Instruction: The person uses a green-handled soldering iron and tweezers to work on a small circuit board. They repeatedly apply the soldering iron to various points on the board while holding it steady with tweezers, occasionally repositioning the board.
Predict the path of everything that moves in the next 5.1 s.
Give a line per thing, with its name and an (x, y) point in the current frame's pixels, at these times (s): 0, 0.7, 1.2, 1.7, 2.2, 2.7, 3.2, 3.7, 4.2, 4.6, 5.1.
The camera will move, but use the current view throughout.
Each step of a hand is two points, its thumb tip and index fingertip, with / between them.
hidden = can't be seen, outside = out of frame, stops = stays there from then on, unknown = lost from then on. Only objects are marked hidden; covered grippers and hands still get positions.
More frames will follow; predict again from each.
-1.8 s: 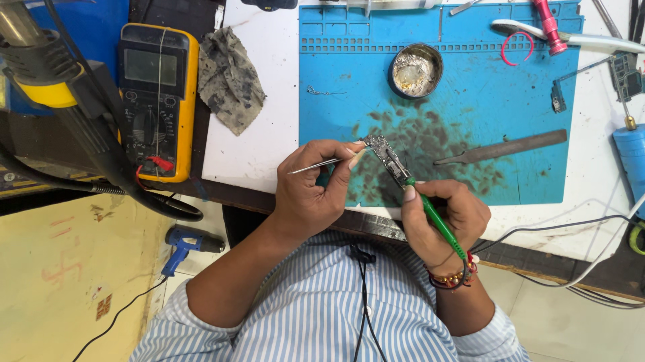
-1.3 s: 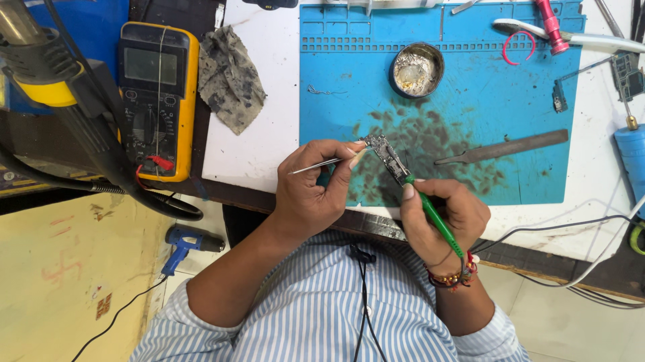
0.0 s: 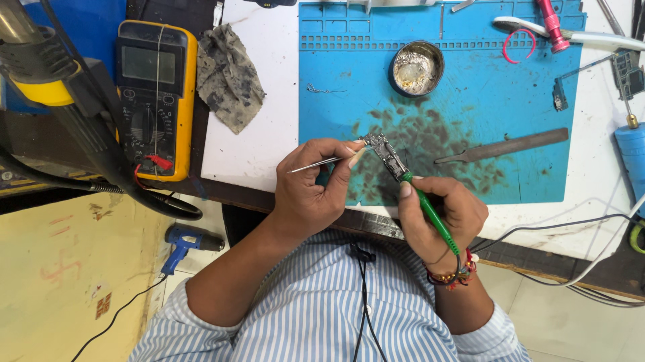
green-handled soldering iron: (422, 198) (421, 198) (434, 186) (410, 192) (423, 173) (415, 165) (432, 196) (426, 195) stops
metal tweezers: (330, 160) (329, 159) (323, 156) (318, 157) (309, 154) (300, 153) (344, 159) (343, 157) (341, 156) stops
small circuit board: (387, 157) (386, 157) (390, 159) (390, 147) (385, 140) (375, 148) (383, 143) stops
left hand: (353, 156)/(347, 151) (352, 156)/(348, 150) (345, 153)/(338, 144) (339, 154)/(331, 145) (331, 152)/(320, 145) (326, 152)/(308, 142) (364, 154)/(355, 148) (362, 153)/(354, 147) (361, 152)/(351, 147) stops
right hand: (407, 184)/(418, 183) (407, 185)/(416, 183) (403, 196)/(421, 165) (383, 189)/(398, 175) (407, 177)/(406, 154) (391, 165)/(400, 134) (421, 181)/(432, 173) (412, 178)/(423, 174) stops

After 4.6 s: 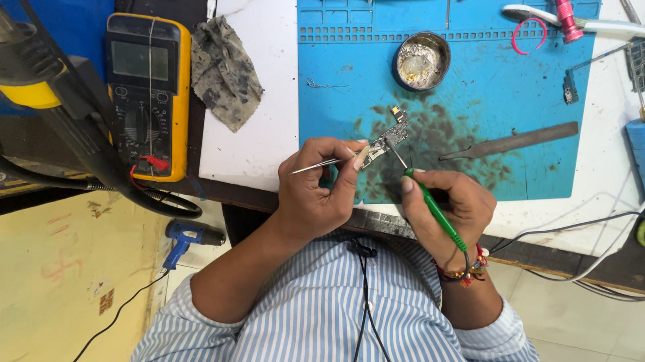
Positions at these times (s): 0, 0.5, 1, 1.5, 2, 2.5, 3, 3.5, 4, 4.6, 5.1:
green-handled soldering iron: (425, 194) (425, 194) (430, 192) (562, 196) (573, 193) (558, 213) (436, 192) (432, 196) (427, 198) stops
right hand: (410, 177)/(423, 173) (411, 177)/(422, 173) (415, 178)/(424, 174) (542, 176)/(546, 182) (533, 181)/(534, 184) (530, 187)/(533, 192) (421, 174)/(431, 174) (417, 176)/(428, 177) (413, 177)/(424, 177) (411, 176)/(422, 175) (410, 176)/(420, 173)

